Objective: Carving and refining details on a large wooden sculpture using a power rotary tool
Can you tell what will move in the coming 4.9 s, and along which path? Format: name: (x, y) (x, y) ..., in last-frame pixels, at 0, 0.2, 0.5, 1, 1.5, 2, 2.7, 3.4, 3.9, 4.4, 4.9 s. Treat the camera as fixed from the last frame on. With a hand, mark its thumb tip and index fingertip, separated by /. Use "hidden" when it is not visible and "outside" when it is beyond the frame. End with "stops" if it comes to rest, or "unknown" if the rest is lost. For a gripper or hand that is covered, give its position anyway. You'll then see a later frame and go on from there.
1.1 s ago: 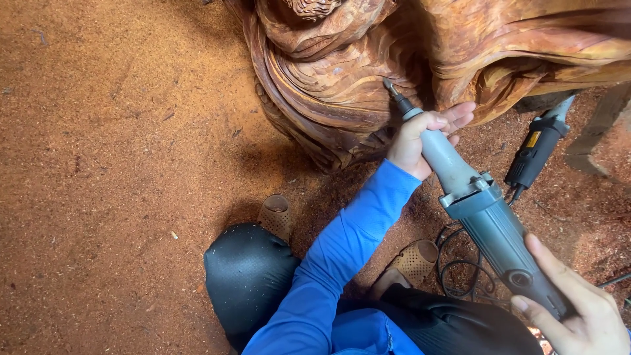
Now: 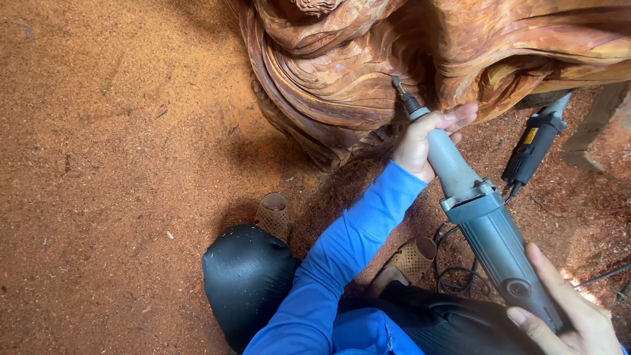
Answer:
gray and teal rotary die grinder: (473, 205) (473, 205) (474, 206) (471, 208) (458, 239) (452, 268) (450, 204) (451, 201) (450, 201) (448, 203) (433, 212)
left hand: (448, 119)/(470, 107) (447, 119)/(469, 108) (449, 121)/(471, 109) (451, 122)/(473, 110) (454, 147)/(478, 130) (458, 185)/(492, 161) (456, 139)/(465, 133) (460, 132)/(476, 114) (454, 133)/(473, 114) (454, 136)/(478, 114) (459, 140)/(465, 131)
right hand: (515, 322)/(533, 252) (512, 324)/(532, 254) (509, 325)/(528, 257) (502, 325)/(525, 260) (476, 338)/(493, 289) outside/(486, 331) (449, 288)/(482, 251) (448, 284)/(481, 247) (448, 285)/(481, 246) (450, 296)/(483, 251) (432, 233)/(456, 182)

